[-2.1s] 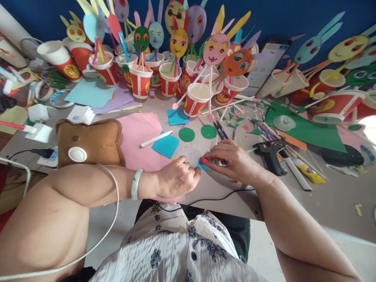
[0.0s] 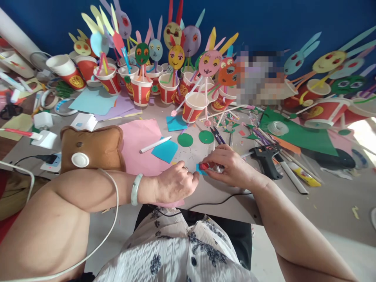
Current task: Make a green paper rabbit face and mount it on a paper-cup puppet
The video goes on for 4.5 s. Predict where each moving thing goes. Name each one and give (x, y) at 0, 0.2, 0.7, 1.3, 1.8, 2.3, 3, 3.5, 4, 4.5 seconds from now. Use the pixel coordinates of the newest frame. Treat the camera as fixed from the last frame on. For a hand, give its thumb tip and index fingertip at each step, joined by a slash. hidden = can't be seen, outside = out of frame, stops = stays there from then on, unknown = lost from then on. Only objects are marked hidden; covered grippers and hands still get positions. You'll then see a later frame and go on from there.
small red bottle cap: (204, 166) (204, 166) (210, 159) (214, 163) (203, 167) hidden hidden hidden (232, 190) (210, 178)
small blue paper scrap: (200, 169) (201, 169) (199, 166) (199, 166) (196, 165) (159, 125) (158, 130) stops
blue paper square: (166, 150) (166, 150) (166, 150) (166, 150) (166, 150) (166, 150) (164, 150) (204, 161) (207, 177) (204, 175)
left hand: (185, 182)/(193, 176) (186, 182)/(193, 176) (188, 178)/(193, 172) (187, 178)/(194, 172) (185, 177)/(189, 176) (187, 178)/(188, 181) (195, 191)/(192, 193) (198, 198)/(196, 199) (194, 191)/(192, 188) (190, 190)/(189, 190)
right hand: (204, 167)/(203, 167) (205, 167)/(204, 167) (211, 161)/(211, 160) (208, 162)/(206, 162) (201, 163)/(202, 166) (162, 121)/(162, 123) (175, 148)/(177, 154) (215, 168)/(217, 177) (224, 190)/(220, 179) (207, 178)/(205, 175)

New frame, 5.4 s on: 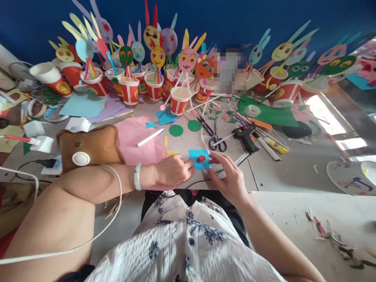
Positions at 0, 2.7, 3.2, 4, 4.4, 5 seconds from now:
small red bottle cap: (201, 159) (201, 159) (201, 159) (196, 152) (192, 149) (192, 149)
left hand: (184, 171)/(185, 172) (193, 171)/(187, 167) (194, 172)/(187, 168) (188, 173)/(189, 167) stops
right hand: (212, 169)/(210, 157) (235, 195)/(236, 189) (237, 207)/(239, 216) (194, 153)/(190, 149) (214, 183)/(214, 176) (230, 199)/(245, 186)

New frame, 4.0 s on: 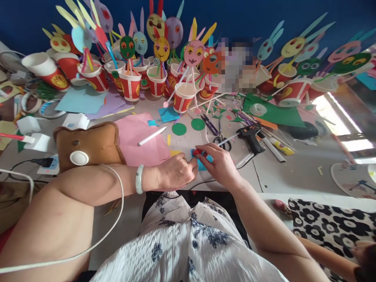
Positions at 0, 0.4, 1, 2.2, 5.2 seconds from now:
small red bottle cap: (200, 152) (193, 145) stops
brown plush hand warmer: hidden hidden outside hidden (269, 176)
right hand: (198, 153)/(194, 149) (219, 184)/(220, 178) (233, 200)/(250, 188) (236, 198)/(255, 184) (239, 163)/(247, 155)

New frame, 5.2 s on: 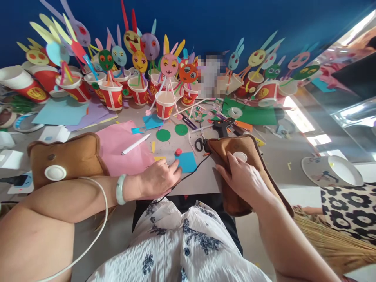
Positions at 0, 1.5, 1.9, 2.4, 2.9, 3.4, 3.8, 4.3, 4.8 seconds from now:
brown plush hand warmer: (247, 174) (230, 165) (236, 163) stops
left hand: (174, 180)/(177, 172) (177, 171)/(174, 165) (171, 170)/(172, 168) (171, 171)/(172, 169) (173, 169)/(173, 166) (174, 167)/(173, 163) (172, 166)/(172, 164) stops
right hand: (220, 164)/(227, 155) (211, 136)/(215, 137) (224, 133)/(233, 144) (217, 128)/(221, 133) (206, 126)/(205, 127) (211, 124)/(206, 123) (224, 116)/(222, 116) (210, 124)/(208, 129) (213, 124)/(214, 127)

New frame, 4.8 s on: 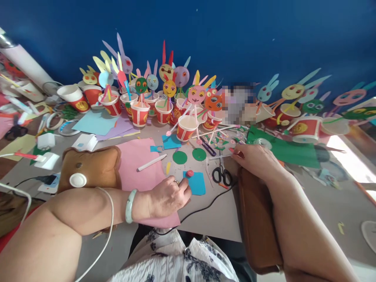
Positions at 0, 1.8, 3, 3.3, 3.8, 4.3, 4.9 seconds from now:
white marker pen: hidden hidden (214, 165) (219, 166) (240, 156) (201, 166) (200, 169)
purple marker cap: hidden hidden (192, 175) (196, 176) (192, 182) (180, 174) (168, 166)
left hand: (182, 194)/(183, 193) (180, 193)/(181, 192) (195, 175)/(184, 187) (196, 172)/(185, 192) (187, 182)/(181, 188) (167, 170)/(174, 164) (186, 207)/(184, 192)

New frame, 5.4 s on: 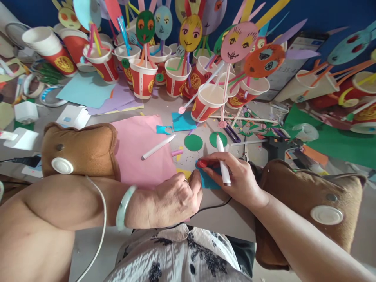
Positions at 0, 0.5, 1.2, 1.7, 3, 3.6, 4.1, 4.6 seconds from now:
left hand: (194, 201)/(194, 184) (190, 196)/(194, 185) (194, 193)/(192, 182) (192, 192)/(195, 180) (195, 190)/(202, 180) stops

